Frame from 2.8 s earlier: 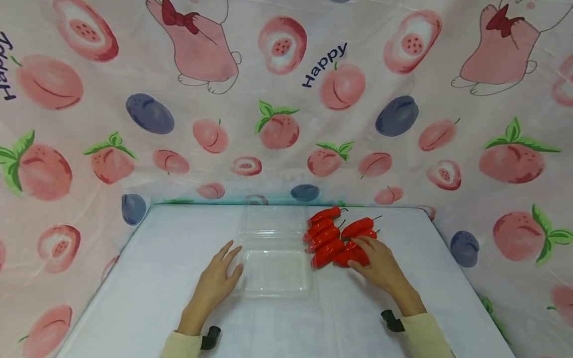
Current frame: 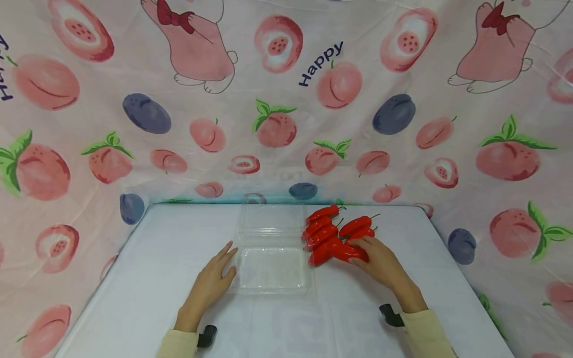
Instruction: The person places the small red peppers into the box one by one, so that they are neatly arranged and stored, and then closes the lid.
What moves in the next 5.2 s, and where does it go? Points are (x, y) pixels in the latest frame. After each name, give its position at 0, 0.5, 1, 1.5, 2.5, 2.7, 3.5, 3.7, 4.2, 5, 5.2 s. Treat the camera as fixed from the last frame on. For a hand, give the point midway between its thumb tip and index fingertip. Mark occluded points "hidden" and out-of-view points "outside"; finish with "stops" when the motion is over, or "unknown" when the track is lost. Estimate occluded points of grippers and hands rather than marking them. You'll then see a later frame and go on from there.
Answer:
small red pepper: (349, 253) (336, 251) (318, 249) (303, 251) (278, 260) (273, 263) (266, 269) (265, 271) (263, 277) stops
right hand: (350, 253) (338, 252) (321, 249) (306, 249) (282, 258) (278, 261) (271, 267) (269, 269) (268, 274) stops

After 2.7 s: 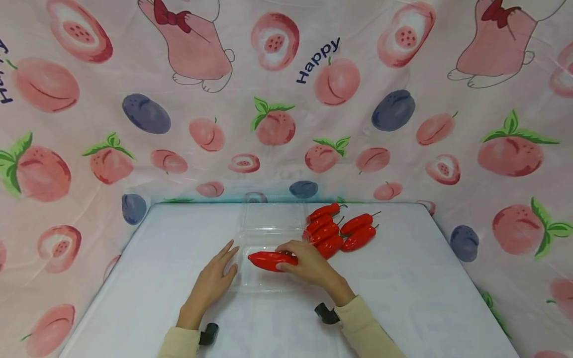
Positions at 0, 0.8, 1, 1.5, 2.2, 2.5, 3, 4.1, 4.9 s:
small red pepper: (273, 262) (266, 268) (265, 270) (263, 275) (262, 278) stops
right hand: (278, 259) (271, 266) (269, 267) (268, 272) (267, 276) (267, 273) (273, 267) (298, 253) (322, 251)

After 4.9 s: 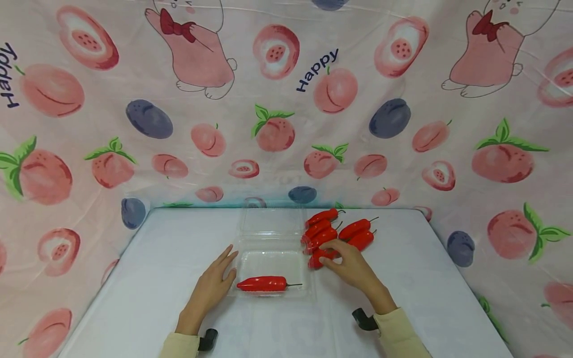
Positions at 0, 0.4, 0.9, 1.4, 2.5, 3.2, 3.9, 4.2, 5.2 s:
small red pepper: (359, 242) (359, 242) (359, 242) (359, 242) (359, 242) (357, 246) (358, 252) (361, 254) (356, 251)
right hand: (321, 255) (331, 252) (342, 247) (352, 243) (358, 241) (357, 244) (361, 251) (364, 253) (360, 249)

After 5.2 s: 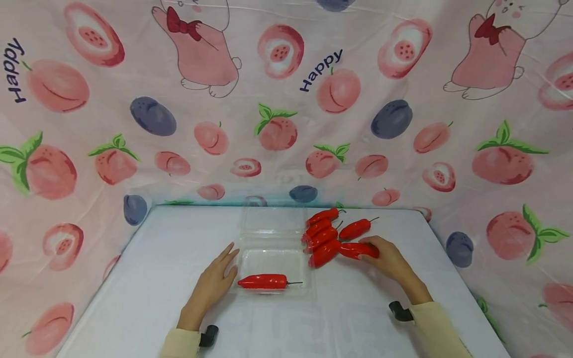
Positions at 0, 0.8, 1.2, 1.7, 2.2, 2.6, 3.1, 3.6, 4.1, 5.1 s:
small red pepper: (357, 250) (344, 249) (336, 251) (325, 253) (314, 253) (302, 253) (289, 253) (279, 253) (272, 254) (265, 260)
right hand: (361, 248) (345, 249) (338, 250) (328, 252) (316, 252) (305, 251) (293, 251) (282, 251) (276, 251) (268, 257)

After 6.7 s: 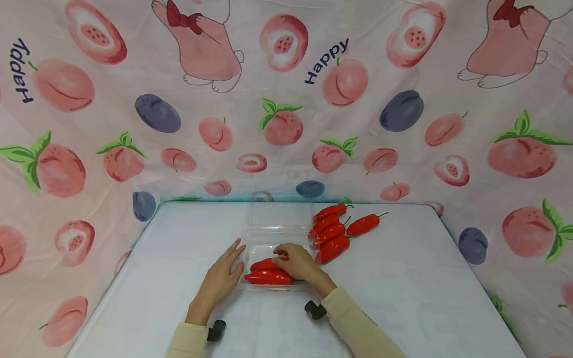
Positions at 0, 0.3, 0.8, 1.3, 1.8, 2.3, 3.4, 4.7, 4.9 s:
right hand: (275, 258) (274, 252) (276, 247) (283, 243) (293, 238) (307, 235) (337, 238) (364, 229) (365, 227)

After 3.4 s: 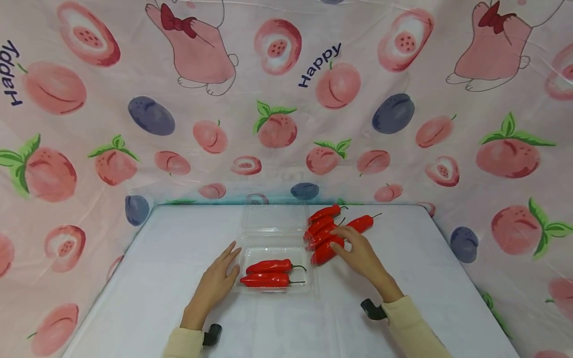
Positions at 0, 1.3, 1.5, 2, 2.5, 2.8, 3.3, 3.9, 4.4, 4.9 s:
right hand: (332, 239) (358, 230) (359, 227) (359, 225) (357, 225) (357, 226) (359, 229) stops

